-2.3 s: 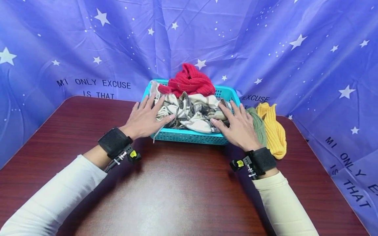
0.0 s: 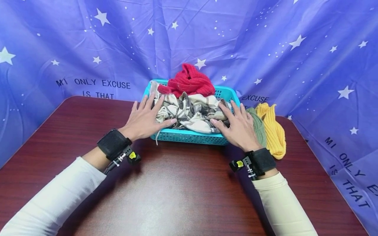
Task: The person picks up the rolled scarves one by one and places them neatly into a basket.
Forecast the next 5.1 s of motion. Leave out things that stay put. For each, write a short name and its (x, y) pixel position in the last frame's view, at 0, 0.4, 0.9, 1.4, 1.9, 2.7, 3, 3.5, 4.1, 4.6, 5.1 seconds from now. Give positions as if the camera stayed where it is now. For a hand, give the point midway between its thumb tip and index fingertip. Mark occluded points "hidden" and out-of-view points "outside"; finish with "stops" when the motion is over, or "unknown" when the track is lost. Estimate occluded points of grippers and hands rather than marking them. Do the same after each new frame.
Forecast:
yellow knitted scarf: (272, 130) (272, 130) (272, 130) (272, 130) (272, 130) (272, 130) (272, 130) (272, 129) (282, 104) (196, 65) (192, 91)

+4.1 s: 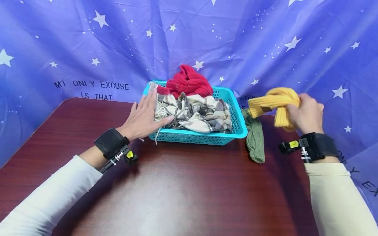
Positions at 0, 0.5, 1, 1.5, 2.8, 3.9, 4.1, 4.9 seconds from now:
yellow knitted scarf: (279, 104) (195, 66) (190, 92) (191, 96) (187, 94) stops
left hand: (168, 100) (193, 70) (185, 91) (182, 90) (175, 106) unknown
right hand: (297, 100) (216, 58) (203, 91) (209, 93) unknown

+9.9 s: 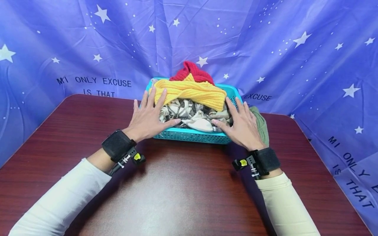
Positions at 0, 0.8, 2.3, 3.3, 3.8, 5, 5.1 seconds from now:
green knitted scarf: (262, 125) (262, 125) (266, 130) (190, 111) stops

